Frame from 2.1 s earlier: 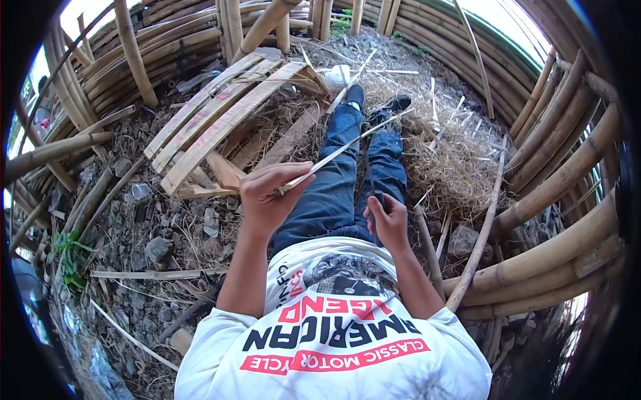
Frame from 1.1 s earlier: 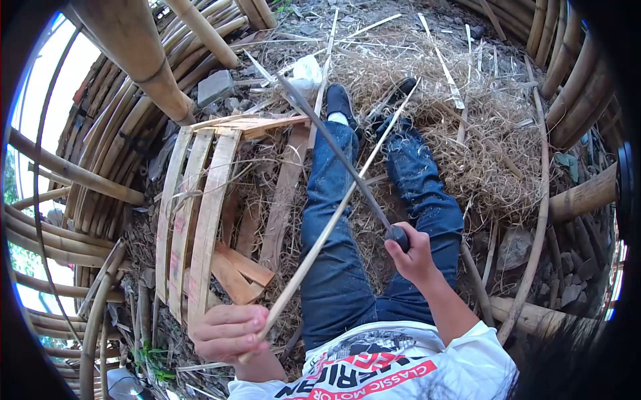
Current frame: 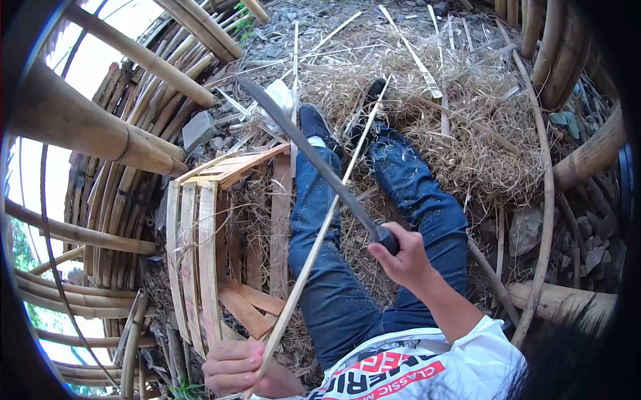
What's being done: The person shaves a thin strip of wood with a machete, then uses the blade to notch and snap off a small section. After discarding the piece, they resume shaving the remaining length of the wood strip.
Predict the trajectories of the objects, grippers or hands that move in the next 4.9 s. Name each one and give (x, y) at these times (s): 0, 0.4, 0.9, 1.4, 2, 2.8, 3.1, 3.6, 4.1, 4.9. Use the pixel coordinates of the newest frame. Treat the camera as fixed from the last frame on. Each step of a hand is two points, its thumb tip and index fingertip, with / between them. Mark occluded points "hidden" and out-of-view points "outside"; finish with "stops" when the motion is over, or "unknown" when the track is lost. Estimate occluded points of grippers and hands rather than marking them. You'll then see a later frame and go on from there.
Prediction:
machete with a black handle: (320, 165) (314, 162) (330, 160) (335, 163) (336, 167) (324, 175) (323, 168) (347, 144) (342, 146) (364, 136)
thin pale wood strip: (324, 228) (314, 228) (310, 232) (307, 236) (296, 237) (281, 240) (284, 236) (291, 245) (285, 242) (298, 253)
left hand: (253, 374)/(247, 378) (200, 372)/(210, 377) outside outside outside outside/(162, 386) (177, 381)/(178, 376) outside/(202, 397) outside/(193, 397) outside
right hand: (364, 248)/(375, 236) (362, 242)/(374, 233) (366, 249)/(377, 238) (370, 252)/(381, 245) (363, 239)/(375, 236) (360, 231)/(371, 234) (362, 219)/(377, 225) (372, 201)/(383, 211) (371, 197)/(384, 211) (393, 180)/(404, 194)

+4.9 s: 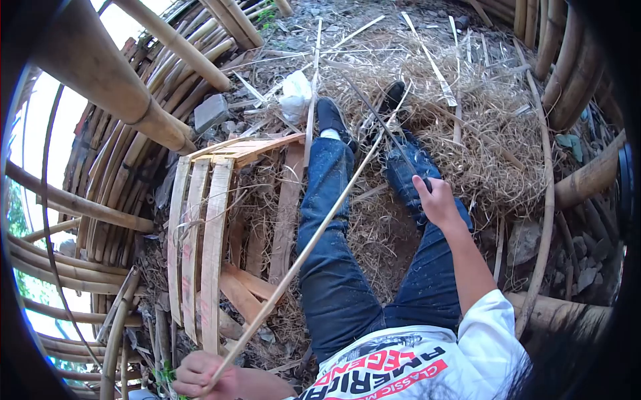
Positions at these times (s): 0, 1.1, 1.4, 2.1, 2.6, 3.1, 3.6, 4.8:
machete with a black handle: (387, 130) (256, 274) (288, 292) (321, 292) (335, 270) (320, 296) (329, 288) (330, 295)
thin pale wood strip: (319, 233) (298, 287) (349, 279) (365, 257) (373, 245) (373, 244) (370, 245) (350, 259)
left hand: (210, 397)/(204, 385) (253, 357)/(267, 364) (317, 358)/(323, 370) (339, 340)/(339, 349) (349, 334)/(345, 335) (352, 325)/(345, 328) (344, 330)/(337, 338) (310, 344)/(307, 353)
right hand: (411, 175)/(418, 190) (318, 335)/(327, 322) (343, 339)/(351, 329) (374, 326)/(385, 316) (379, 306)/(393, 300) (368, 321)/(382, 309) (376, 310)/(393, 298) (379, 312)/(396, 298)

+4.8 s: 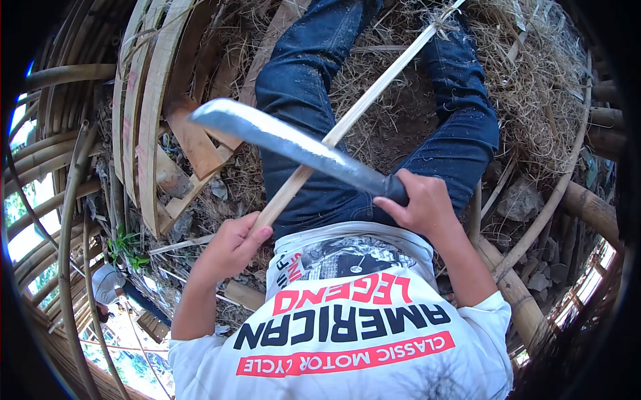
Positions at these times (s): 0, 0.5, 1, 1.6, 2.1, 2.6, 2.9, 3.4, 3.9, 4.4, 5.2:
machete with a black handle: (312, 153) (286, 157) (296, 134) (308, 126) (311, 128) (317, 122) (316, 124) (319, 124) (324, 126) (298, 147) (314, 104)
thin pale wood strip: (359, 108) (372, 107) (368, 107) (365, 115) (353, 119) (349, 118) (346, 119) (344, 120) (341, 119) (346, 114) (347, 106)
left hand: (270, 225)/(263, 236) (293, 232)/(281, 232) (285, 233)/(277, 236) (271, 244)/(264, 250) (257, 242)/(253, 249) (250, 243)/(243, 249) (243, 244)/(239, 249) (239, 244)/(233, 252) (231, 246)/(227, 253) (257, 238)/(244, 238) (246, 220)/(229, 226)
right hand: (375, 199)/(400, 188) (350, 206)/(382, 194) (355, 174)/(384, 167) (371, 163)/(398, 157) (374, 163)/(403, 155) (384, 162)/(412, 154) (383, 163)/(410, 153) (386, 165)/(411, 151) (395, 167)/(419, 153) (353, 177)/(386, 165) (367, 138)/(396, 133)

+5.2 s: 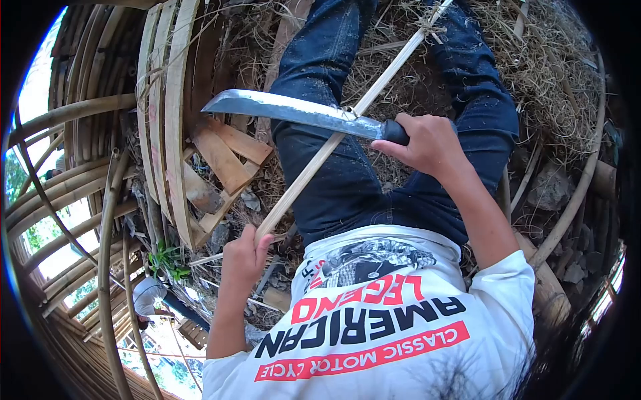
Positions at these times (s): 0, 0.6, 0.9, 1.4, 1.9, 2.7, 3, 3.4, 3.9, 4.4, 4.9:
machete with a black handle: (320, 116) (360, 73) (317, 111) (298, 179) (330, 167) (329, 190) (388, 118) (404, 88) (419, 71) (337, 170) (344, 168)
thin pale wood strip: (356, 113) (342, 104) (361, 95) (405, 110) (418, 116) (418, 124) (420, 126) (418, 128) (406, 128) (410, 123) (411, 119)
left hand: (270, 231)/(255, 238) (257, 231)/(239, 238) (271, 231)/(249, 226) (361, 260)/(349, 239) (386, 248)/(370, 234) (379, 235)/(375, 227) (379, 236)/(367, 236) (370, 238)/(362, 240) (370, 231)/(360, 238) (378, 238)/(361, 235) (378, 236)/(357, 236)
right hand: (374, 143)/(407, 133) (411, 119)/(434, 123) (361, 176)/(381, 171) (370, 214)/(381, 197) (409, 209)/(418, 198) (406, 208)/(415, 198) (452, 164)/(461, 161) (468, 144)/(476, 141) (459, 132)/(468, 131) (411, 183)/(412, 163) (415, 183)/(417, 165)

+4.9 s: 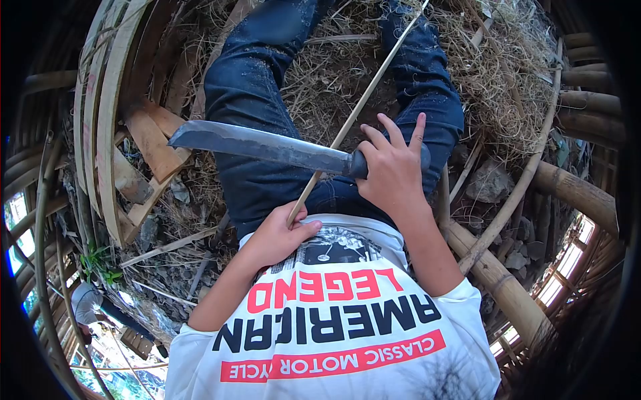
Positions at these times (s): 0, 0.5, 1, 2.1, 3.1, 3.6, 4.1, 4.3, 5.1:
machete with a black handle: (285, 151) (272, 130) (412, 115) (415, 61) (410, 68) (401, 78) (384, 88) (384, 80) (366, 101)
thin pale wood strip: (361, 104) (364, 106) (365, 106) (364, 95) (358, 103) (355, 105) (352, 105) (352, 106) (347, 114)
left hand: (321, 223)/(299, 223) (323, 225)/(304, 223) (324, 226)/(303, 225) (322, 232)/(300, 226) (316, 239)/(289, 221) stops
right hand: (361, 168)/(363, 150) (362, 192)/(355, 179) (405, 192)/(395, 190) (432, 98)/(427, 108) (428, 104)/(427, 115) (424, 113)/(419, 122) (410, 122)/(409, 132) (406, 122)/(405, 133) (387, 139)/(387, 148)

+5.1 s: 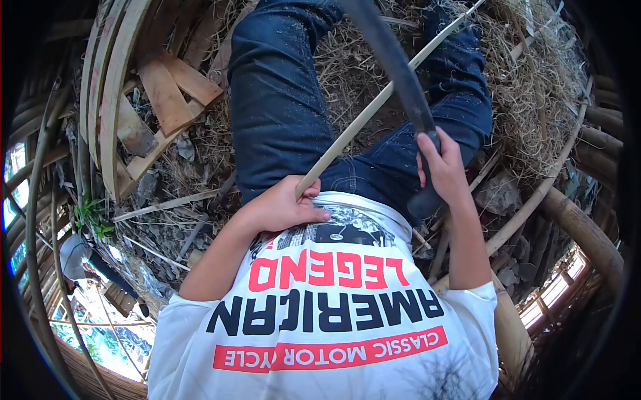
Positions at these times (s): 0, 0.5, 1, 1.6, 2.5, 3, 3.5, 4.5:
machete with a black handle: (407, 85) (418, 83) (417, 86) (387, 106) (384, 122) (366, 143) (353, 150) (299, 156)
thin pale wood strip: (386, 93) (384, 96) (382, 102) (379, 102) (382, 110) (376, 123) (371, 127) (383, 128)
left hand: (329, 215)/(303, 194) (333, 216)/(306, 194) (334, 215)/(308, 197) (333, 213)/(308, 195) (338, 218)/(315, 198) (340, 222)/(316, 203) (340, 224)/(316, 208) (331, 200)/(320, 195)
right hand: (422, 128)/(418, 137) (426, 128)/(422, 140) (421, 130)/(417, 140) (408, 156)/(408, 167) (416, 174)/(412, 178) (403, 193)/(400, 194) (388, 204)/(386, 201) (375, 210)/(380, 188)

